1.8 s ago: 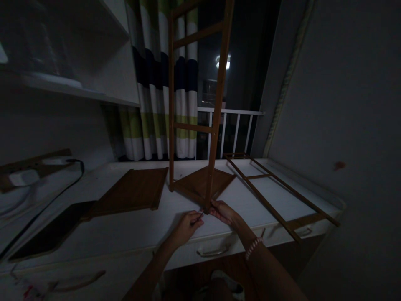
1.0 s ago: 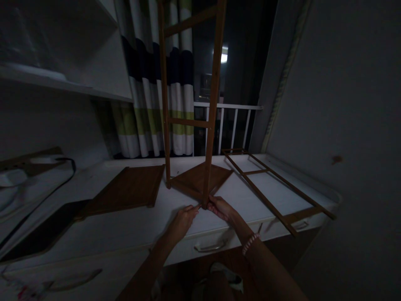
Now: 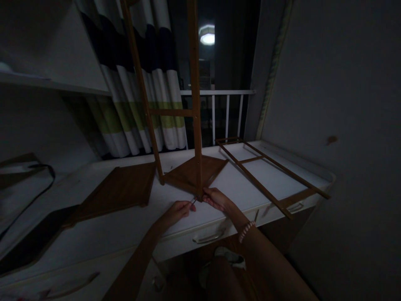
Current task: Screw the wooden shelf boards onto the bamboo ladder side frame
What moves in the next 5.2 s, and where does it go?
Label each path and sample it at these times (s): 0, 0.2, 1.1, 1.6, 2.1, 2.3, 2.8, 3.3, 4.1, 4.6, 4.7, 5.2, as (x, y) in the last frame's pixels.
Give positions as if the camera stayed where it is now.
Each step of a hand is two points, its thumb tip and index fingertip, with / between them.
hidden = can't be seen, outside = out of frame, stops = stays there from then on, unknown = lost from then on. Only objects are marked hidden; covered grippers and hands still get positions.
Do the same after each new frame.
left hand: (194, 205)/(194, 212) (194, 207)/(194, 213) (192, 206)/(189, 214) (193, 205)/(192, 212) (191, 208)/(192, 209) (191, 209)/(191, 209) (195, 209)/(200, 205) (196, 210)/(201, 205) (194, 212)/(197, 210) (190, 208)/(195, 205) (190, 208)/(195, 204) (187, 210)/(195, 202)

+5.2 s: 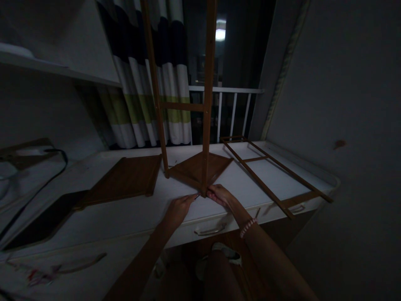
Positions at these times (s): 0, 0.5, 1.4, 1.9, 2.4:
bamboo ladder side frame: (184, 106) (182, 107) (213, 106) stops
small metal hex key: (198, 196) (198, 195) (214, 195) (228, 193) (237, 187)
left hand: (190, 202)/(199, 196) (192, 202)/(201, 195) (208, 198)/(215, 195) (222, 197)/(228, 197) (236, 194)/(239, 193)
right hand: (206, 186)/(209, 192) (206, 186)/(208, 190) (219, 193)/(216, 200) (231, 204)/(226, 191) (239, 191)/(235, 187)

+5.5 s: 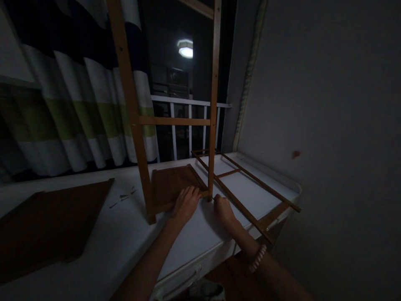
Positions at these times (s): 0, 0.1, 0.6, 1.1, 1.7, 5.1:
left hand: (198, 196)/(199, 194) (200, 195)/(201, 195) (200, 197)/(203, 193) (213, 199)/(212, 203) (211, 199)/(212, 202) (209, 202)/(212, 200)

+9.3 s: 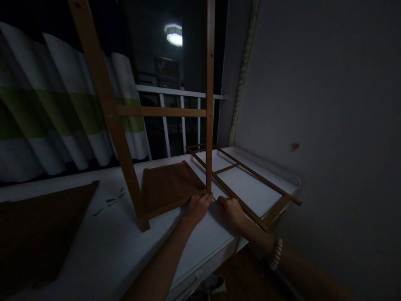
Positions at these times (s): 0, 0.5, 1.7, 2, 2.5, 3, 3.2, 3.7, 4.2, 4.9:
left hand: (207, 201)/(212, 196) (207, 201)/(211, 197) (203, 205)/(205, 201) (203, 205)/(205, 201) (204, 205)/(205, 202) (203, 206)/(205, 201) (203, 205)/(205, 203) (202, 211)/(206, 206) (206, 203)/(211, 200) (209, 196)/(210, 193)

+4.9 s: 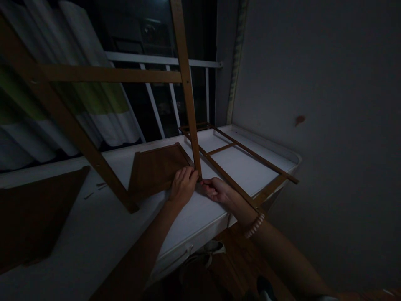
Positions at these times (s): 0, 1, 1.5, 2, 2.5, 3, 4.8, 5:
left hand: (197, 179)/(199, 175) (201, 182)/(205, 179) (203, 183)/(203, 186) (202, 185)/(205, 181) (206, 181)/(205, 183) unknown

